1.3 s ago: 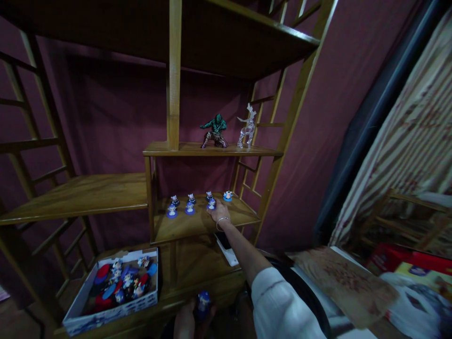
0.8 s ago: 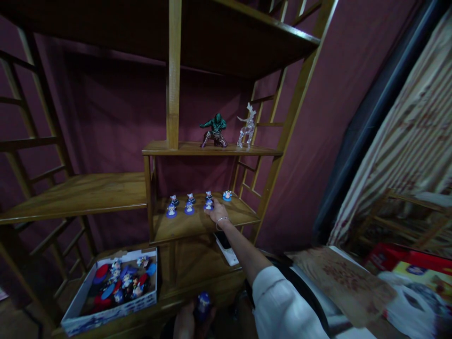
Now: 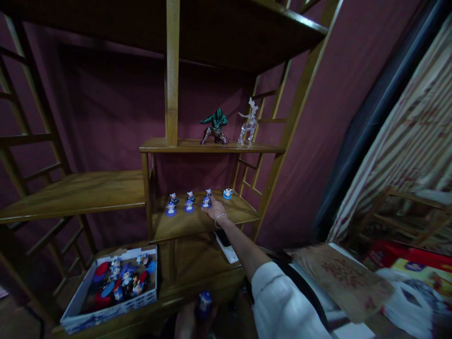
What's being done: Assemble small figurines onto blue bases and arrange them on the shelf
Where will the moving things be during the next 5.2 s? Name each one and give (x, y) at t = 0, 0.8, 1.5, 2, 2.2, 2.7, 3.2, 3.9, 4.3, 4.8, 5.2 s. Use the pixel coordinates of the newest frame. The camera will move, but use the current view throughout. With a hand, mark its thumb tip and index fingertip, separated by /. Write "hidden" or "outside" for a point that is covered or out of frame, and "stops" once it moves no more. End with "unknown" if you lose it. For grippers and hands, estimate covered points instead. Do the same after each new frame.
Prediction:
white figurine on blue base: (205, 300) (202, 301) (200, 301) (184, 291) (182, 291) (174, 296) (171, 294) (172, 302) (183, 311) (185, 300) (183, 289)
right hand: (204, 209)/(206, 197) (203, 209)/(205, 198) (222, 209)/(222, 201) (186, 316)/(176, 277) (182, 312)/(171, 285) (177, 300)/(171, 292) (174, 304)/(165, 285) (172, 305)/(169, 297) (185, 315)/(181, 312) (185, 307)/(179, 294) (186, 305)/(184, 269)

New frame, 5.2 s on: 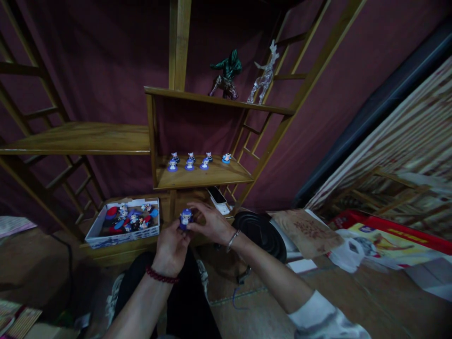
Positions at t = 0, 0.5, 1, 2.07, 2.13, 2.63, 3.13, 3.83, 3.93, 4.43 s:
white figurine on blue base: (186, 218) (198, 214) (213, 203) (226, 171) (226, 169) (222, 164) stops
left hand: (182, 219)/(186, 215) (194, 217)/(198, 214) (206, 211)/(207, 205) (227, 182)/(228, 175) (227, 181)/(229, 174) (229, 175)/(230, 169) stops
right hand: (188, 228)/(187, 206) (197, 226)/(198, 208) (213, 214)/(213, 197) (224, 179)/(224, 169) (224, 178)/(224, 167) (222, 171)/(221, 160) (220, 169)/(220, 158) (224, 164)/(225, 155) (225, 158)/(226, 151) (213, 156)/(210, 152)

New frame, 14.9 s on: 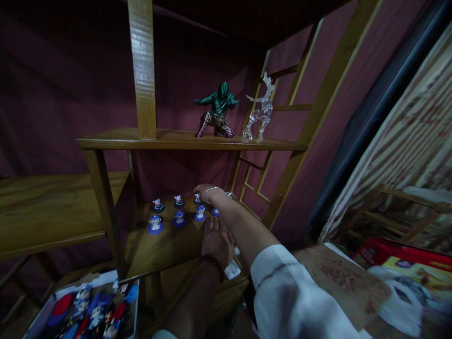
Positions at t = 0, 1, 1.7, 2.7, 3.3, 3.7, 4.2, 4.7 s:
left hand: (231, 239)/(228, 224) (230, 242)/(225, 231) (216, 258)/(215, 241) (151, 238)/(142, 223) (159, 228)/(150, 217) (158, 227)/(151, 216) stops
right hand: (202, 201)/(195, 196) (222, 207)/(218, 201) (215, 229)/(210, 224) (182, 227)/(184, 216) (177, 225)/(183, 218) stops

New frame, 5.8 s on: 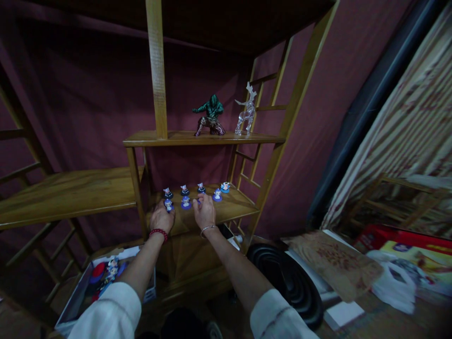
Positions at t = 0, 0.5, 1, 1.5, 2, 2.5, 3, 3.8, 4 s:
right hand: (196, 201)/(199, 196) (201, 203)/(207, 193) (202, 203)/(205, 198) (216, 198)/(220, 194) (215, 198)/(222, 192) (215, 198)/(218, 195) (214, 198)/(218, 195) (220, 184)/(219, 179) (211, 181)/(210, 178)

